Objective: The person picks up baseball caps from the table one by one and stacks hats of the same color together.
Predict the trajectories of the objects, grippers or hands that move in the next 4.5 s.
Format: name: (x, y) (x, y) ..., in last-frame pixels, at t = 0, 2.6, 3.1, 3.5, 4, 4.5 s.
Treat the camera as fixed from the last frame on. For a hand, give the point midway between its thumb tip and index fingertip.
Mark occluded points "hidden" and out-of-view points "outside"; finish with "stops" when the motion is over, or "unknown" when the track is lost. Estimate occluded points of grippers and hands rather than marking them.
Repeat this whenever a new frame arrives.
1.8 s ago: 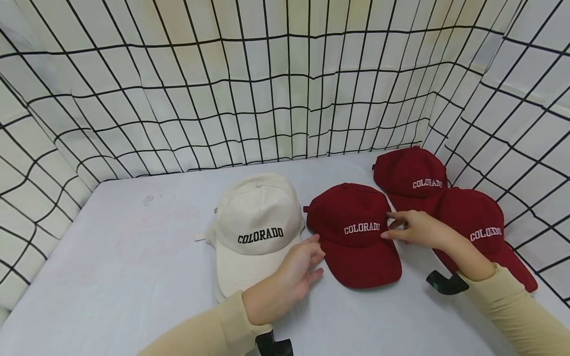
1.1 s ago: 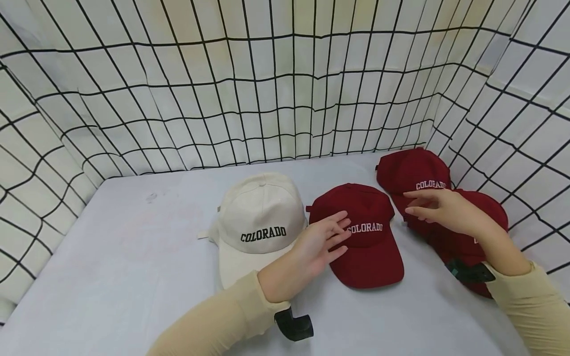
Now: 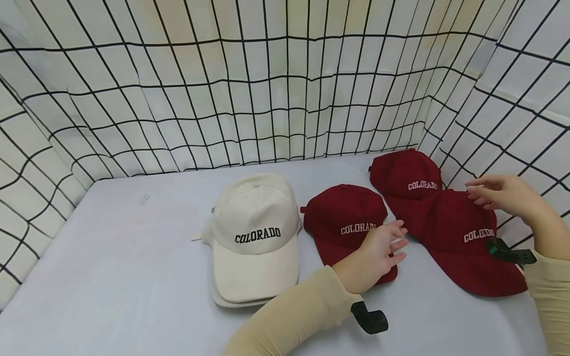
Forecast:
red Colorado baseball cap: (468, 238) (466, 238) (466, 230) (463, 217) (442, 200) (421, 191)
left hand: (389, 227) (411, 241) (409, 227) (401, 211) (379, 193) (360, 189)

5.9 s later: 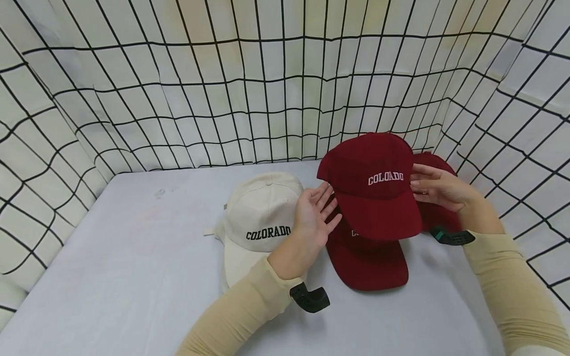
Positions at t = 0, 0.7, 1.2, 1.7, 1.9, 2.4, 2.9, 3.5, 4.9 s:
red Colorado baseball cap: (371, 184) (361, 191) (360, 200) (361, 204) (361, 205) (361, 208) (362, 213) (363, 221) (362, 227)
left hand: (313, 186) (311, 198) (315, 217) (322, 230) (322, 232) (322, 233) (324, 237) (324, 242) (322, 247)
right hand: (400, 174) (383, 184) (380, 187) (382, 192) (382, 194) (386, 199) (391, 209) (387, 215) (387, 219)

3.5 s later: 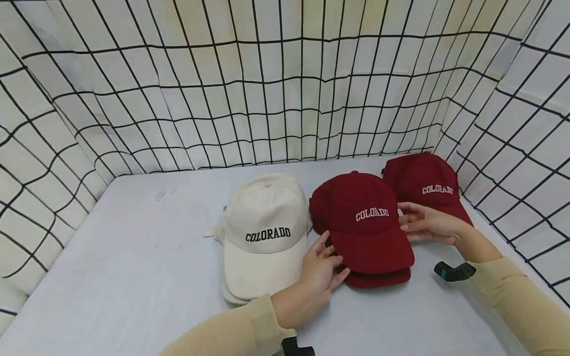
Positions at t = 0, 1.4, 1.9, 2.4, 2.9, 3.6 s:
left hand: (324, 243) (321, 247) (322, 250) (322, 250) (328, 230) (378, 193)
right hand: (387, 215) (387, 219) (386, 220) (387, 221) (396, 215) (428, 184)

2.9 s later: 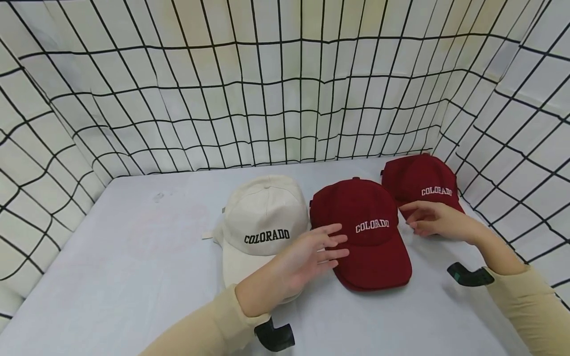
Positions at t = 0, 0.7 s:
left hand: (327, 232) (378, 195)
right hand: (395, 217) (427, 186)

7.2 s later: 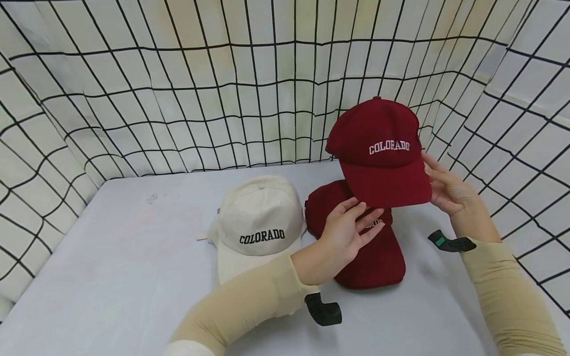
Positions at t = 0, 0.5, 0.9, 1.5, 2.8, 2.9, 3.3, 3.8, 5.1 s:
red Colorado baseball cap: (379, 152) (365, 160) (357, 168) (351, 174) (350, 189) (350, 190) (351, 195) (352, 203) (354, 210)
left hand: (350, 199) (335, 206) (326, 216) (317, 219) (323, 228) (324, 229) (324, 234) (325, 247) (321, 248)

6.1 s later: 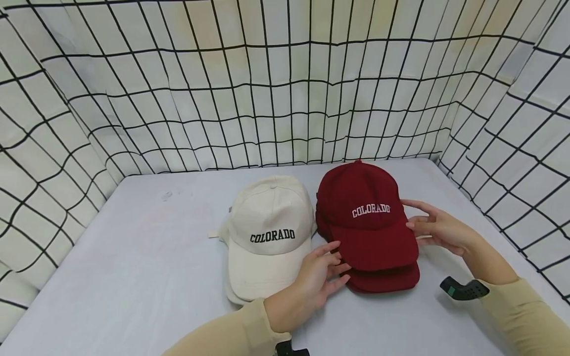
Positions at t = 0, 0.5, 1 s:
right hand: (392, 212) (392, 221) (392, 224)

